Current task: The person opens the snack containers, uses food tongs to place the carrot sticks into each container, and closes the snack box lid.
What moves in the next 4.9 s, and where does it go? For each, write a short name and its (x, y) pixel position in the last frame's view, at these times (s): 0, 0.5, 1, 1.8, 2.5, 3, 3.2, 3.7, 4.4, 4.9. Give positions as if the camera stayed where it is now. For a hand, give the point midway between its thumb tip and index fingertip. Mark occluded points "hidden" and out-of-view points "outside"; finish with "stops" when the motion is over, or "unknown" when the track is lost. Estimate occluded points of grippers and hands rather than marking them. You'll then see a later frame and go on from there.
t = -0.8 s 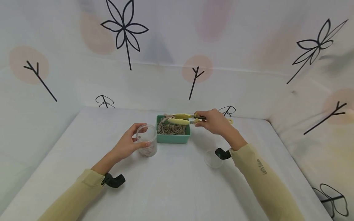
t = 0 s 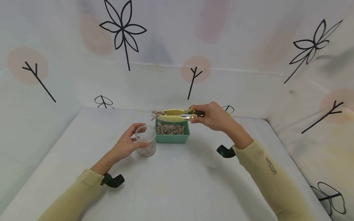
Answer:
yellow food tongs: (184, 115) (173, 123) (168, 122) (184, 120) (188, 125) (185, 127) (185, 127) (187, 123) (189, 117) (189, 112)
bunch of brown snack sticks: (157, 114) (145, 127) (142, 131) hidden hidden hidden hidden hidden hidden hidden
bunch of brown snack sticks: hidden hidden hidden hidden hidden (163, 128) (163, 128) (164, 126) (166, 117) (164, 111)
right hand: (194, 118) (183, 125) (178, 125) (193, 120) (195, 125) (191, 128) (192, 129) (196, 124) (200, 119) (199, 115)

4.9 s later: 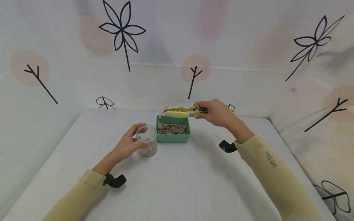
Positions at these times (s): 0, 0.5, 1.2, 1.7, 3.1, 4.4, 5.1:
yellow food tongs: (189, 112) (177, 118) (173, 126) (186, 121) (181, 125) (184, 119) (172, 121)
bunch of brown snack sticks: (164, 111) (150, 119) hidden hidden hidden hidden hidden
bunch of brown snack sticks: hidden hidden hidden hidden hidden (165, 117) (150, 122)
right hand: (200, 114) (187, 119) (183, 126) (195, 121) (185, 125) (193, 122) (184, 124)

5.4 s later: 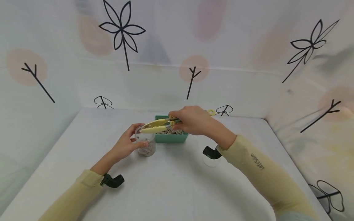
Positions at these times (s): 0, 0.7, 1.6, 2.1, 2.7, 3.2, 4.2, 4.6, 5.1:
yellow food tongs: (166, 124) (166, 125) (187, 123) (185, 126) (183, 126) (181, 127) (186, 118) (185, 113) (170, 121)
bunch of brown snack sticks: hidden hidden hidden hidden hidden (161, 127) (166, 117) (163, 113) (146, 122)
right hand: (177, 128) (176, 128) (195, 122) (191, 124) (188, 126) (188, 127) (195, 119) (194, 114) (180, 122)

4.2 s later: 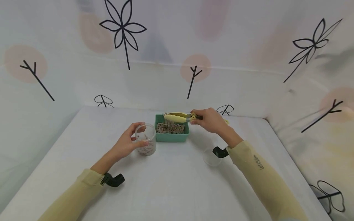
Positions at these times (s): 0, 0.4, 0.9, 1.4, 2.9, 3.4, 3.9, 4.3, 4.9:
yellow food tongs: (186, 117) (185, 112) (171, 120) (168, 127) (182, 124) (181, 125) (177, 127) (178, 126) (186, 122)
bunch of brown snack sticks: (166, 117) (164, 112) (146, 121) (144, 127) hidden hidden hidden hidden hidden
bunch of brown snack sticks: hidden hidden hidden hidden hidden hidden (161, 127) (162, 126) (167, 122)
right hand: (195, 118) (194, 114) (181, 121) (178, 129) (187, 123) (185, 123) (182, 125) (183, 126) (193, 122)

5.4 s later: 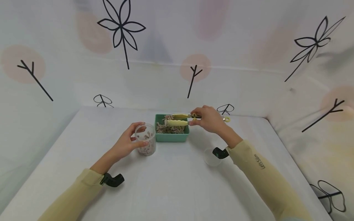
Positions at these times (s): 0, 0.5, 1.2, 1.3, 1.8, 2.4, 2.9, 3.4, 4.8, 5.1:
yellow food tongs: (188, 120) (187, 114) (168, 123) (167, 125) (168, 126) (176, 120) (189, 123) (179, 125) (184, 113) (184, 115)
bunch of brown snack sticks: (168, 118) (166, 111) (145, 125) (144, 127) (144, 128) hidden hidden hidden hidden hidden
bunch of brown snack sticks: hidden hidden hidden hidden hidden hidden hidden (163, 127) (167, 110) (168, 113)
right hand: (195, 120) (195, 114) (175, 123) (174, 125) (175, 126) (184, 120) (195, 121) (185, 125) (192, 113) (192, 115)

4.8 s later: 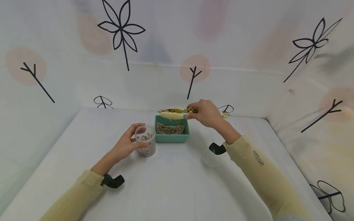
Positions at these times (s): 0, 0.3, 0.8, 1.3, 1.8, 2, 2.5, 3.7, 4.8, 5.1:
yellow food tongs: (183, 114) (184, 115) (180, 111) (164, 125) (164, 128) (165, 128) (166, 126) (186, 121) (180, 126) (181, 125)
bunch of brown snack sticks: (167, 111) (168, 114) (160, 108) (144, 124) (144, 128) (146, 128) (146, 129) hidden hidden hidden
right hand: (191, 114) (191, 116) (188, 112) (171, 125) (171, 129) (172, 128) (173, 126) (193, 120) (185, 124) (186, 124)

